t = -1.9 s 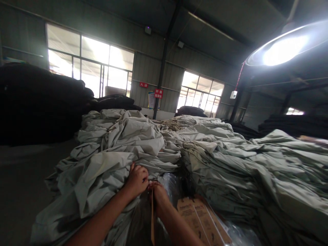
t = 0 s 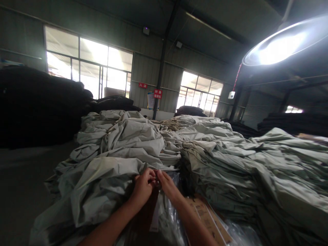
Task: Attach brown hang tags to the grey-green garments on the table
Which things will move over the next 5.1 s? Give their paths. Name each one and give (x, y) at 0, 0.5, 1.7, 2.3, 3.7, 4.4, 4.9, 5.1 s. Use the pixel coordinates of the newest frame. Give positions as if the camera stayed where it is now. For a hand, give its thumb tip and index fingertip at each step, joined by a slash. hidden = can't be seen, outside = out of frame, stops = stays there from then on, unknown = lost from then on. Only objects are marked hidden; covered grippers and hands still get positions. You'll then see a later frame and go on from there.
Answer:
right hand: (157, 171)/(152, 174) (155, 178)/(158, 179) (156, 178)/(157, 181) (153, 180)/(156, 183) (152, 186)/(153, 186) (149, 182)/(152, 185) (151, 187)/(152, 187) (151, 187)/(152, 188)

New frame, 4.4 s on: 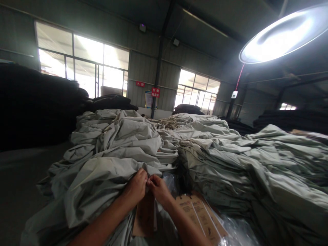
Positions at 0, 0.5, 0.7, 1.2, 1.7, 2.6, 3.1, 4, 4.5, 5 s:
brown hang tag: (145, 216) (145, 215) (144, 215) (146, 214) (158, 179) (147, 189) hidden hidden hidden hidden
clear plastic bag of brown tags: (202, 219) (202, 219) (202, 219) (202, 219) (202, 219) (202, 219) (202, 219) (206, 232) (214, 230) (216, 232)
grey-green garment: (90, 193) (90, 193) (90, 193) (90, 193) (90, 193) (97, 180) (99, 194) stops
left hand: (144, 179)/(147, 182) (147, 184)/(147, 188) (145, 184)/(144, 192) (144, 185)/(142, 193) (143, 194)/(146, 193) (124, 170)/(137, 159) (149, 209)/(155, 194) (180, 214)/(176, 192) (181, 203)/(186, 193) (205, 203)/(208, 195)
right hand: (146, 181)/(149, 183) (148, 186)/(149, 185) (148, 186)/(149, 187) (147, 190)/(153, 185) (159, 179)/(155, 173) (155, 188)/(155, 176) (165, 177)/(163, 180) outside/(196, 208) (243, 213)/(220, 194) (203, 195)/(194, 190)

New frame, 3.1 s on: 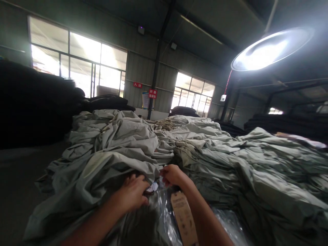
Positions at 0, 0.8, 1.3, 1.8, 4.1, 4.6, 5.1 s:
clear plastic bag of brown tags: (184, 219) (192, 217) (200, 217) (198, 215) (232, 157) stops
grey-green garment: (97, 190) (97, 190) (97, 190) (97, 190) (129, 178) (126, 205) (130, 203)
left hand: (145, 203)/(151, 190) (174, 208)/(171, 188) (175, 198)/(180, 189) (196, 195)/(199, 188) (134, 157)/(127, 161) outside (129, 183)/(130, 180)
right hand: (161, 175)/(158, 177) outside/(189, 202) (229, 205)/(210, 189) (195, 190)/(187, 185) (148, 159)/(143, 157) (169, 173)/(162, 174) (153, 173)/(152, 170)

